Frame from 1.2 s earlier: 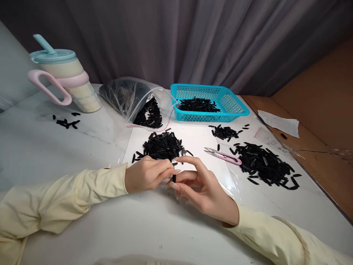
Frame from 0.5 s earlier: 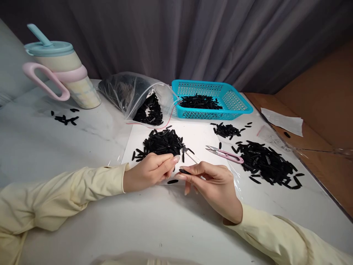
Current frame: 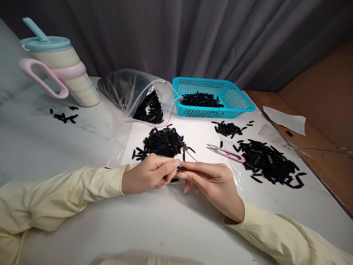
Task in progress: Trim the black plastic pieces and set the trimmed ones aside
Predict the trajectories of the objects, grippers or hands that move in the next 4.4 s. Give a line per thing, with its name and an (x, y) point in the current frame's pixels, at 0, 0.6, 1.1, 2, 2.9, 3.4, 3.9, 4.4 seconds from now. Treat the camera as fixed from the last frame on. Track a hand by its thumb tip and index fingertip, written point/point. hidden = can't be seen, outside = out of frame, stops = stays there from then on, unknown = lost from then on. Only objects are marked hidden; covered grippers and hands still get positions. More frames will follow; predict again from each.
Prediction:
pile of black plastic pieces: (163, 142) (163, 142) (163, 142) (163, 142) (163, 142) (169, 149) (164, 148) (168, 147)
left hand: (179, 161)/(164, 180) (177, 164)/(159, 188) (179, 164)/(164, 185) (177, 147)/(179, 170) (181, 145)/(174, 154) (170, 156)/(182, 139) (138, 155)/(147, 138) (166, 172)/(161, 126)
right hand: (182, 173)/(176, 167) (180, 177)/(171, 176) (184, 176)/(173, 171) unknown

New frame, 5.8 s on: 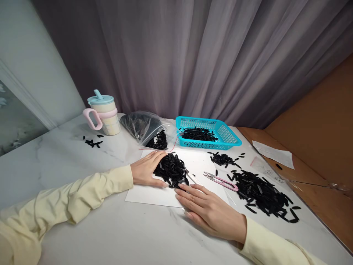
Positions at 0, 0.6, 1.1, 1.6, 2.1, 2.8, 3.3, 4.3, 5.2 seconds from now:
handful of black plastic pieces: hidden hidden hidden hidden (157, 159) (158, 165) (156, 166) (158, 180) (156, 184)
left hand: (167, 186)/(169, 153) (169, 188)/(170, 154) (174, 178)/(168, 161) (170, 166)/(167, 159) (167, 147)/(161, 160) (167, 157)/(166, 162) (165, 149)/(162, 162) (173, 155)/(162, 181) (167, 155)/(159, 188)
right hand: (187, 213)/(175, 198) (187, 213)/(176, 198) (187, 212)/(175, 198) (187, 211)/(175, 197) (188, 210)/(175, 197) (188, 210)/(175, 198) (188, 209)/(175, 197) (168, 179)/(175, 180) (166, 179)/(169, 180)

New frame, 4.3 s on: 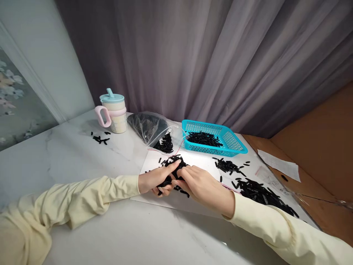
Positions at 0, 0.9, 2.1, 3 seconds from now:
handful of black plastic pieces: (165, 182) (162, 186) (163, 189) (165, 195)
left hand: (180, 158)/(168, 183) (175, 158)/(165, 190) (183, 183)/(170, 191) (182, 187)/(167, 200)
right hand: (175, 182)/(181, 183) (172, 181)/(175, 183) (183, 195)/(185, 205) (185, 196)/(182, 201)

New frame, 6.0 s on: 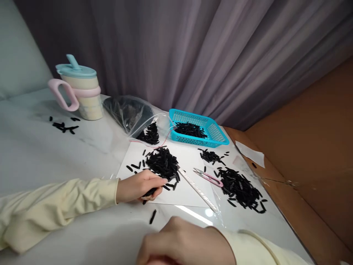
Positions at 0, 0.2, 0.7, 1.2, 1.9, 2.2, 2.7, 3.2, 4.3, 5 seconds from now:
small black plastic piece: (153, 216) (153, 216) (158, 207) (166, 187) stops
right hand: outside/(150, 254) (146, 230)/(165, 223) (160, 211)/(168, 218) (168, 193)/(169, 194) (167, 191)/(165, 188) (167, 190)/(166, 191) (169, 191)/(164, 189) (171, 190)/(165, 187) (170, 191)/(166, 188) (171, 192)/(164, 194)

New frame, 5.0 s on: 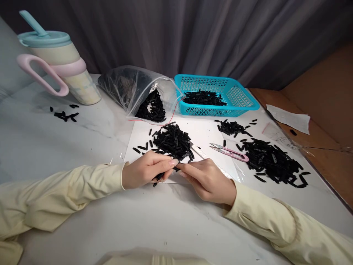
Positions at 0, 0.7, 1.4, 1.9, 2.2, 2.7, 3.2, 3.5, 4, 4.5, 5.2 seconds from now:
white craft knife: (206, 161) (210, 162) (224, 154) (236, 134) (252, 150) (251, 156) (211, 164) (207, 162) stops
right hand: (184, 173)/(178, 174) (207, 159)/(201, 141) (229, 138)/(231, 139) (208, 149)/(217, 159) (212, 159)/(212, 163) (208, 157)/(207, 159) (215, 151)/(204, 146) (182, 170)/(182, 164) (182, 170)/(179, 167) (183, 170)/(180, 167) (182, 169)/(183, 173)

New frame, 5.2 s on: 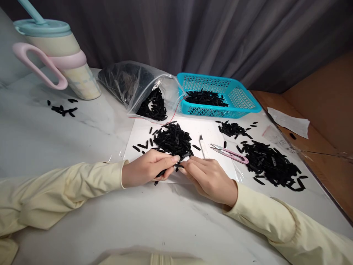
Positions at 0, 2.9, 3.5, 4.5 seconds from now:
handful of black plastic pieces: (161, 173) (157, 163) (160, 162) (161, 163)
left hand: (180, 158)/(162, 178) (178, 147)/(164, 167) (179, 147)/(177, 168) (186, 162)/(167, 170)

